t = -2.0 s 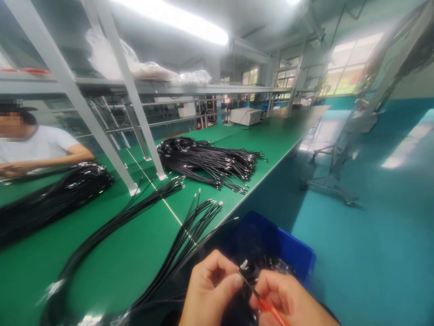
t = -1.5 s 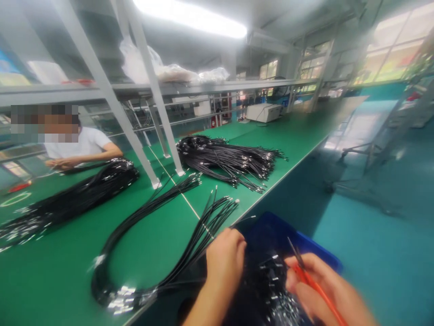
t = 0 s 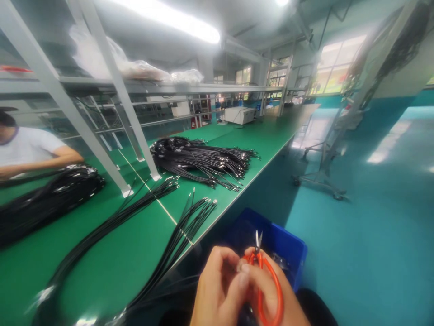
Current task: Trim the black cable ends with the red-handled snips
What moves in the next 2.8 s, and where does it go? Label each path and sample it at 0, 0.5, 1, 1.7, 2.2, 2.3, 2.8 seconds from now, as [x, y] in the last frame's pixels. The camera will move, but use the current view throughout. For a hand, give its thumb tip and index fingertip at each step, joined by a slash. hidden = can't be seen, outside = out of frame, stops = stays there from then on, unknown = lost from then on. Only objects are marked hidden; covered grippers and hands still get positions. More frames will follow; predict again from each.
red-handled snips: [261, 270] [264, 263] [263, 264] [263, 264] [258, 261] [258, 260] [259, 256]
black cable: [243, 267] [241, 267] [238, 260] [236, 260] [233, 256] [235, 254] [230, 255]
left hand: [246, 267]/[241, 271] [237, 258]/[242, 262] [239, 253]/[234, 266] [229, 251]/[228, 256] [226, 248]/[224, 257] [222, 251]/[222, 253] [235, 265]/[227, 271]
right hand: [244, 257]/[247, 253] [245, 260]/[243, 252] [248, 256]/[247, 251] [248, 256]/[249, 245] [245, 252]/[245, 243] [247, 249]/[246, 241] [240, 249]/[244, 243]

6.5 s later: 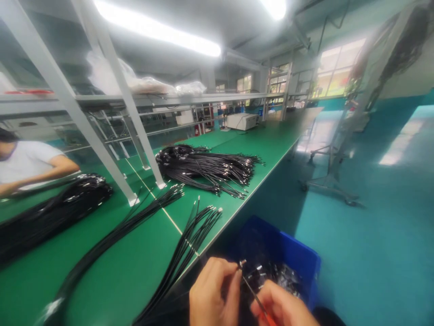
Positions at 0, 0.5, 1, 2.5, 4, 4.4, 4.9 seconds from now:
red-handled snips: hidden hidden [278, 281] [278, 281] [271, 279] [267, 275] [270, 290]
black cable: hidden hidden [204, 219] [252, 282] [243, 274] [236, 269] [241, 273]
left hand: [236, 268]/[243, 277] [220, 261]/[225, 261] [216, 231]/[212, 229] [255, 286]/[250, 303] [248, 282]/[249, 297] [246, 279]/[238, 297] [248, 282]/[240, 299]

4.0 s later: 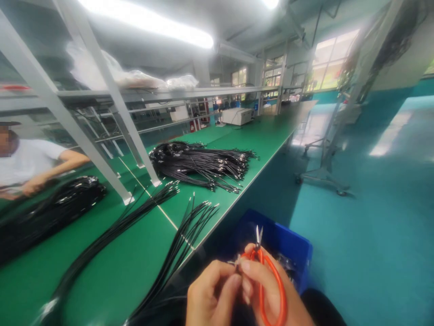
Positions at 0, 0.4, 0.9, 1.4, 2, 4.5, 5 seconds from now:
red-handled snips: [262, 268] [259, 265] [261, 279] [264, 276] [262, 274] hidden hidden
black cable: [236, 265] [230, 261] [235, 265] [237, 265] [234, 264] [227, 260] [234, 262]
left hand: [241, 273]/[243, 286] [238, 270]/[232, 287] [241, 273]/[234, 289] [233, 258]/[232, 271] [229, 271]/[233, 262] [233, 263]/[231, 267] [231, 266]/[235, 273]
right hand: [250, 257]/[246, 252] [239, 253]/[244, 247] [237, 260]/[244, 267] [238, 262]/[246, 267] [239, 260]/[244, 263] unknown

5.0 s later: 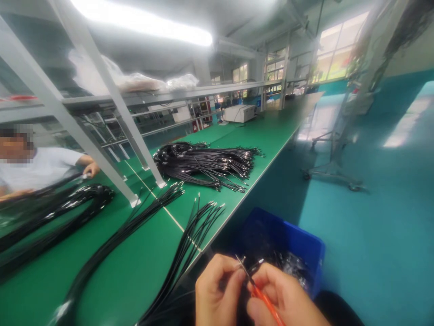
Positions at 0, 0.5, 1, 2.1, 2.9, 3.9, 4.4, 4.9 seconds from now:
red-handled snips: hidden hidden [273, 273] [267, 287] [288, 263] [281, 268] [283, 272] [280, 273]
black cable: [242, 264] [247, 259] [249, 268] [243, 272] hidden hidden hidden hidden
black cable: hidden hidden hidden hidden [200, 231] [257, 273] stops
left hand: [240, 268]/[244, 275] [244, 264]/[250, 272] [246, 270]/[249, 281] [243, 275]/[241, 284] [216, 243]/[221, 245] [252, 282]/[254, 289] [258, 281]/[254, 295] [256, 282]/[257, 299]

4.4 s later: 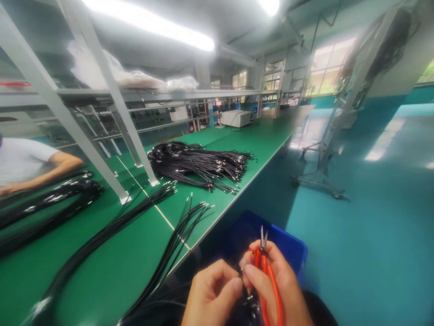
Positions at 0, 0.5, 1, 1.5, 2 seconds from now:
red-handled snips: [265, 268] [262, 269] [254, 270] [257, 270] [254, 267]
black cable: [241, 273] [240, 272] [238, 266] [234, 266] [230, 259]
left hand: [242, 278]/[238, 291] [240, 279]/[241, 295] [237, 266]/[236, 274] [231, 261]/[230, 270] [222, 264]/[228, 261]
right hand: [243, 261]/[252, 248] [240, 260]/[250, 251] [240, 261]/[243, 255] stops

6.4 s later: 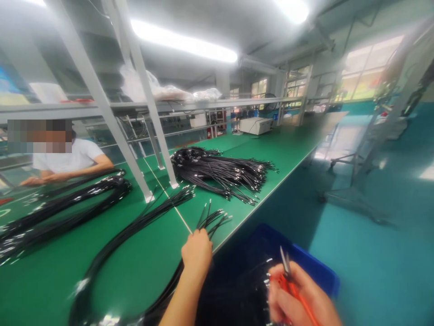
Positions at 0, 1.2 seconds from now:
black cable: [203, 226] [259, 287]
left hand: [211, 239]/[208, 238] [260, 282]/[250, 293]

